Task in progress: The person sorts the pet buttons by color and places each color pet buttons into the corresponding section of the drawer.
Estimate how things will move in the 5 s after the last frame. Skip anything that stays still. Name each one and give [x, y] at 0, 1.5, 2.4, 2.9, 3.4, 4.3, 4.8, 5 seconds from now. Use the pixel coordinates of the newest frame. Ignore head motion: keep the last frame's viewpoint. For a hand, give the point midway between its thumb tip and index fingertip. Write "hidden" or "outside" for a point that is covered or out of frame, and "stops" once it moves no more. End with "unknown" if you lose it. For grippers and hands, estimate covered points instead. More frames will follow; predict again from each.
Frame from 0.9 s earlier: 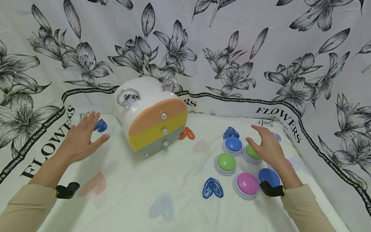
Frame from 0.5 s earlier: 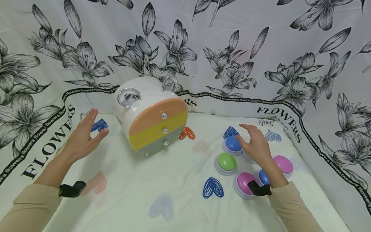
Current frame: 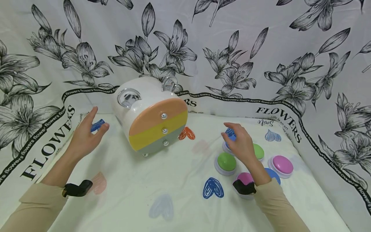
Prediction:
orange drawer with silver knob: [158, 115] [158, 115] [157, 114] [157, 114] [159, 117] [163, 124] [165, 127] [166, 127]
left hand: [96, 115] [115, 102] [120, 101] [119, 101] [119, 102] [122, 103] [122, 107] [121, 108]
right hand: [221, 129] [167, 123] [158, 116] [159, 114] [163, 119] [173, 130] [176, 136] [177, 138]

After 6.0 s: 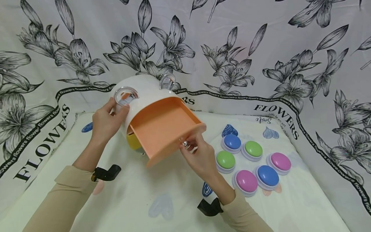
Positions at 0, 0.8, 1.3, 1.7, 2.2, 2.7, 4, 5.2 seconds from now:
green pet button: [225, 160] [225, 160] [225, 160] [225, 160] [226, 161] [225, 161] [231, 138] [215, 110]
right hand: [180, 144] [207, 143] [222, 151] [223, 156] [223, 160] [222, 161] [229, 137] [211, 109]

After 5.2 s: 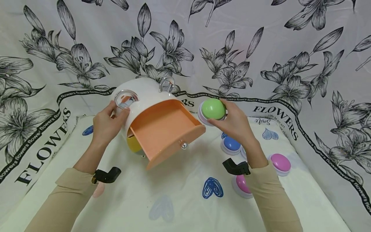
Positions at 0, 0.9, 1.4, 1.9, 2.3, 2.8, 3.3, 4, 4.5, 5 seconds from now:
green pet button: [212, 111] [176, 112] [159, 121] [150, 128] [148, 130] [149, 131] stops
right hand: [210, 110] [173, 112] [157, 121] [148, 127] [146, 130] [148, 132] [149, 123] [177, 113] [208, 116] [235, 126]

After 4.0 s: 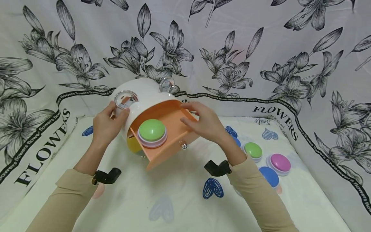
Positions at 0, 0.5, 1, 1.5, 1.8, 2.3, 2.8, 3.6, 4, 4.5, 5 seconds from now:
green pet button: [253, 151] [253, 151] [253, 151] [253, 151] [253, 151] [251, 151] [251, 150] [252, 143] [248, 137] [236, 127] [224, 115]
right hand: [177, 113] [208, 117] [235, 126] [249, 137] [250, 144] [250, 150] [251, 152] [252, 142] [247, 136] [235, 126] [224, 114]

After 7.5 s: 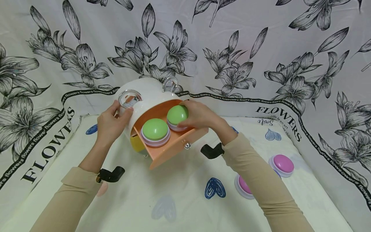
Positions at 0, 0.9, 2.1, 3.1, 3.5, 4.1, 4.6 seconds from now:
right hand: [174, 115] [176, 117] [188, 109] [193, 138] [186, 145] [182, 146] [182, 145]

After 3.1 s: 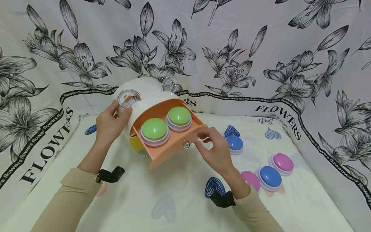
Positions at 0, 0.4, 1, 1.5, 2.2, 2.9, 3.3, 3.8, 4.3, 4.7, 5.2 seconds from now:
orange drawer with silver knob: [173, 135] [173, 135] [173, 136] [173, 136] [169, 132] [164, 128] [160, 123] [158, 118] stops
right hand: [193, 138] [186, 145] [182, 146] [182, 145] [177, 138] [170, 129] [165, 124] [161, 119] [158, 116] stops

